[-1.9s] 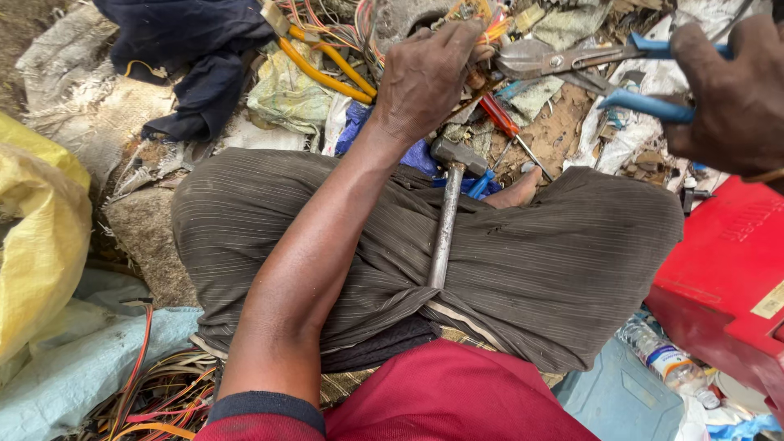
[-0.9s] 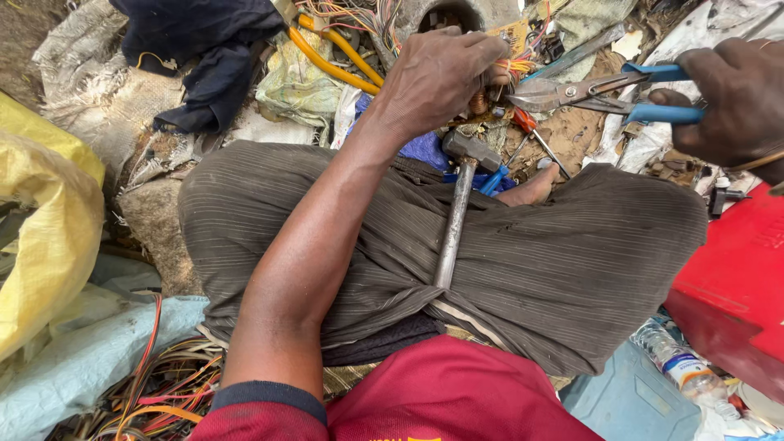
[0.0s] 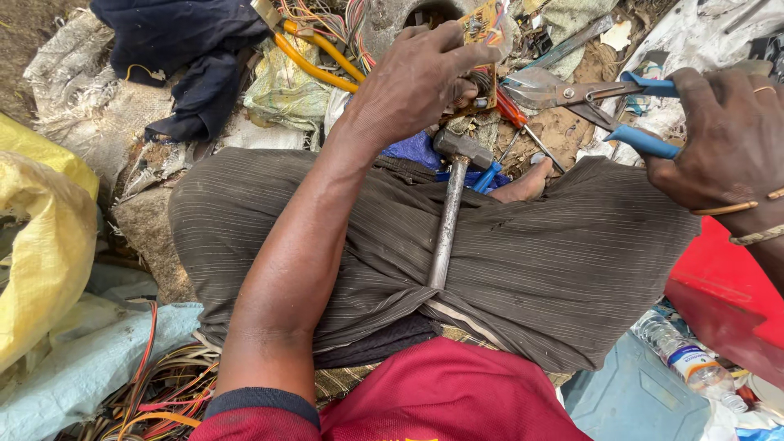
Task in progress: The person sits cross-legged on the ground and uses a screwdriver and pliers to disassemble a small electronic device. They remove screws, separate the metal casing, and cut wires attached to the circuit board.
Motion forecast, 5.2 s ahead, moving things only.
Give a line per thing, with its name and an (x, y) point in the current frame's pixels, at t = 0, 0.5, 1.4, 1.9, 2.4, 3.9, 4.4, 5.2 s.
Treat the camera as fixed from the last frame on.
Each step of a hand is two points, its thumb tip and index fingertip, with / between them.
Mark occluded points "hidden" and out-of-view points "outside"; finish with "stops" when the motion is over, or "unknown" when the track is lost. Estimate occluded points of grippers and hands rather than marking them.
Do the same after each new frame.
blue-handled metal snips: (605, 104) (609, 77) (627, 51) (622, 45) (622, 77) (574, 121) (591, 121) (595, 115)
tan circuit board: (475, 51) (470, 55) (478, 45) (477, 45) (491, 72) (479, 91) (482, 91) (459, 94)
bundle of multicolored wires: (353, 25) (350, 27) (351, 32) (353, 33) (366, 39) (359, 31) (370, 44) (390, 89)
left hand: (477, 92)/(494, 57) (480, 67)/(491, 44) (491, 52)/(489, 29) (491, 56)/(487, 45) (501, 74)/(483, 68) (486, 94)/(486, 88) (500, 91)/(482, 94) (650, 111)/(658, 73)
right hand: (646, 143)/(688, 94) (667, 106)/(714, 50) (691, 87)/(706, 41) (698, 86)/(706, 42) (695, 91)/(705, 51) (613, 136)/(630, 92) (633, 145)/(649, 110) (653, 142)/(688, 104)

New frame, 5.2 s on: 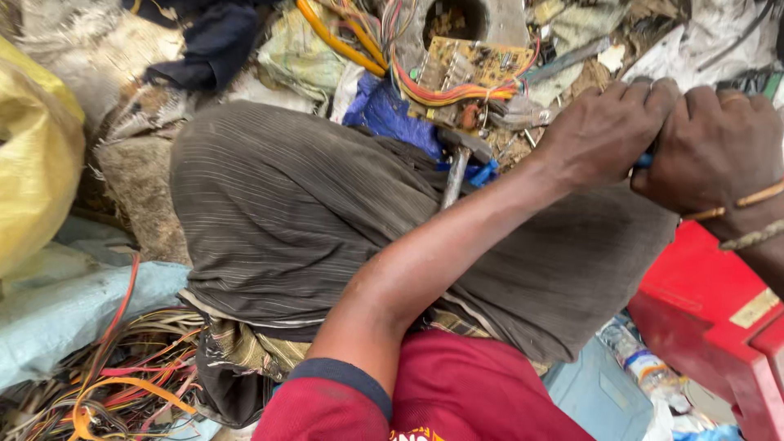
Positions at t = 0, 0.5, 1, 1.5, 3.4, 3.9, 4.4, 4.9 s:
blue-handled metal snips: (588, 125) (584, 137) (527, 131) (513, 127) (551, 85) stops
tan circuit board: (468, 83) (468, 83) (444, 78) (439, 74) (429, 71) stops
bundle of multicolored wires: (402, 67) (402, 67) (388, 33) (386, 29) hidden (397, 72) outside outside
light blue woven sack: (80, 318) (80, 318) (80, 318) (80, 318) (80, 318) (80, 318) (80, 318) (3, 427)
left hand: (641, 124)/(653, 89) (625, 134)/(629, 117) (456, 118)/(467, 89) (450, 93)/(442, 95) unknown
right hand: (642, 151)/(677, 119) (621, 173)/(652, 138) (566, 158)/(576, 119) (544, 152)/(557, 128) (523, 118)/(624, 24) (470, 87)/(502, 32) (203, 341)/(180, 330) (150, 288)/(82, 258)

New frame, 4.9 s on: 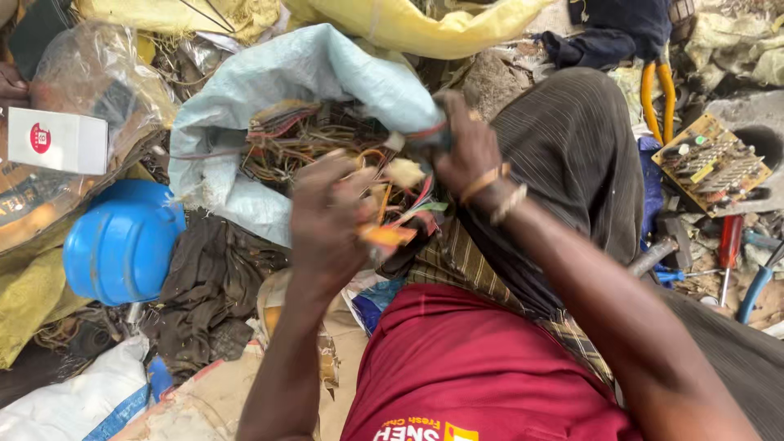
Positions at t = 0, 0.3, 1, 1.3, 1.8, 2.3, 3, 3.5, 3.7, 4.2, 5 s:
tan circuit board: (710, 164) (710, 164) (710, 164) (698, 169) (690, 173) (737, 144) (755, 147) (770, 142) (759, 146) (767, 143) (769, 153)
steel-handled hammer: (654, 255) (654, 255) (654, 255) (654, 255) (654, 255) (646, 264) (710, 286) outside outside outside outside
finned aluminium heat sink: (733, 179) (733, 179) (733, 179) (715, 181) (710, 183) (747, 176) (744, 179) (750, 179) (737, 182) (750, 180) (740, 188)
light blue woven sack: (300, 135) (272, 124) (288, 147) (389, 122) stops
left hand: (374, 214)/(355, 175) (345, 91)/(339, 59) (309, 281)/(309, 232) (365, 260)/(354, 240) (700, 159)/(665, 115) (700, 143)/(703, 122) (687, 125)/(720, 114) (711, 124)/(734, 109) (698, 124)/(711, 119) (709, 129)/(728, 119) (698, 128)/(735, 118)
right hand: (427, 140)/(435, 89) (388, 187)/(365, 155) (548, 176)/(602, 136) (674, 203)/(764, 160) (688, 191)/(734, 171) (657, 241)/(698, 240) (692, 277)/(720, 269) outside outside outside outside

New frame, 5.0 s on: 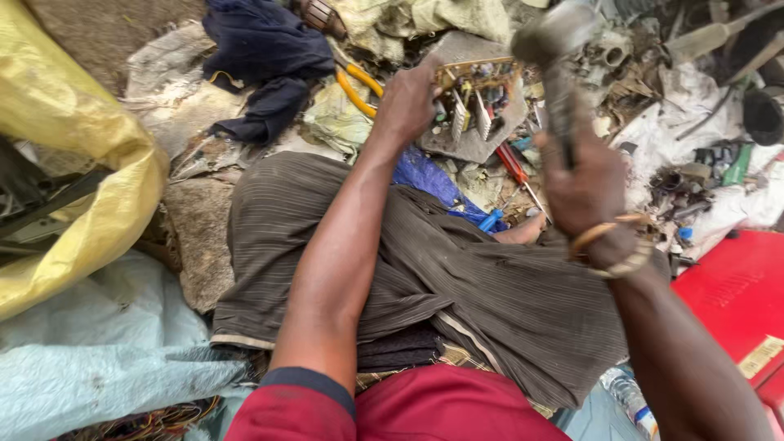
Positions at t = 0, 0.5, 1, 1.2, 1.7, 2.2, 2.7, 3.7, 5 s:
tan circuit board: (475, 83) (462, 72) (444, 71) (444, 74) (435, 70) (419, 66) (386, 53) stops
steel-handled hammer: (561, 116) (615, 122) (538, 149) (638, 106) (601, 143) (555, 122) (465, 246) stops
finned aluminium heat sink: (481, 118) (480, 105) (470, 101) (469, 104) (463, 105) (465, 104) (466, 103) (532, 200) (442, 129)
red-handled screwdriver: (522, 179) (522, 179) (522, 179) (522, 179) (522, 179) (522, 179) (522, 179) hidden (511, 167)
left hand: (420, 84)/(437, 59) (419, 72)/(427, 49) (413, 64)/(408, 46) (418, 71)/(406, 52) (406, 64)/(378, 37) (386, 55)/(368, 45) (431, 83)/(440, 76) (471, 203)/(467, 179) (426, 152)/(431, 111)
right hand: (546, 146)/(581, 95) (590, 129)/(637, 91) (525, 172)/(544, 132) (603, 137)/(643, 91) (585, 152)/(604, 121) (539, 135)/(557, 105) (461, 237)/(470, 215) (532, 203)/(533, 178) (513, 176)/(518, 161)

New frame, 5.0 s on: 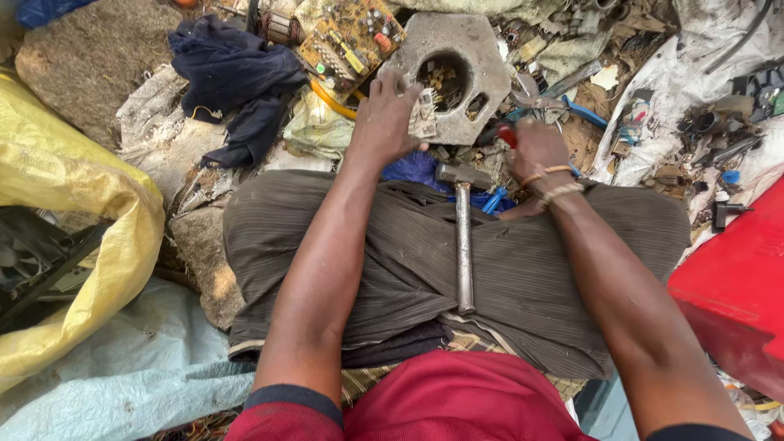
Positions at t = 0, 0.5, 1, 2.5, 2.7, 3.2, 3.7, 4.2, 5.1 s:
finned aluminium heat sink: (423, 115) (445, 125) (480, 120) (488, 120) (486, 120) (487, 116) (481, 121) (515, 121) (498, 127)
red-handled screwdriver: (512, 137) (557, 126) (585, 110) (589, 124) (593, 118) (590, 125) (591, 107) (579, 110) (545, 104)
left hand: (417, 138)/(415, 96) (436, 147)/(453, 107) (469, 146)/(483, 99) (470, 140)/(488, 99) (470, 140)/(485, 105) (463, 129)/(485, 100) (466, 133)/(484, 101) (520, 119)/(542, 105) (511, 119)/(508, 112)
right hand: (515, 146)/(519, 129) (587, 146)/(606, 117) (611, 127)/(637, 93) (611, 152)/(623, 119) (602, 133)/(619, 118) (605, 140)/(632, 118) (608, 130)/(615, 121) (623, 139)/(604, 118) (509, 103)/(533, 84)

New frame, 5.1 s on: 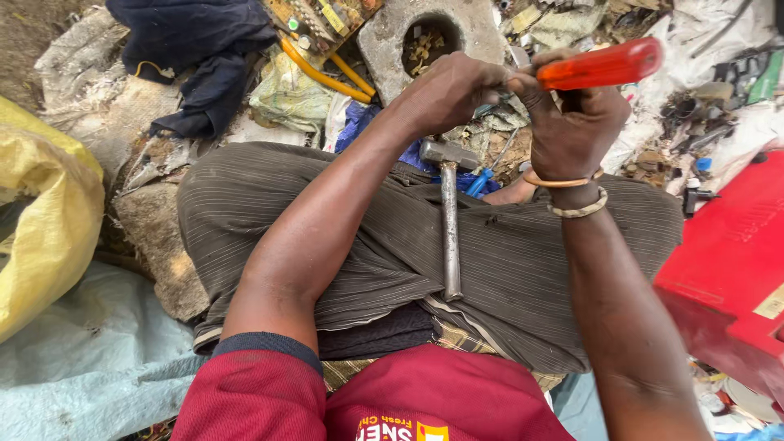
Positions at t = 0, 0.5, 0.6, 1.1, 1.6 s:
finned aluminium heat sink: (488, 103) (482, 97) (468, 97) stops
red-handled screwdriver: (549, 76) (566, 60) (559, 77) (579, 65) (616, 71)
left hand: (501, 95)/(498, 88) (495, 102)/(491, 84) (480, 110)/(484, 82) (461, 92)/(471, 88) (464, 93)/(466, 93)
right hand: (509, 74)/(536, 52) (522, 74)/(536, 62) (515, 77)/(530, 66) (525, 77)/(543, 55) (557, 73)/(571, 61)

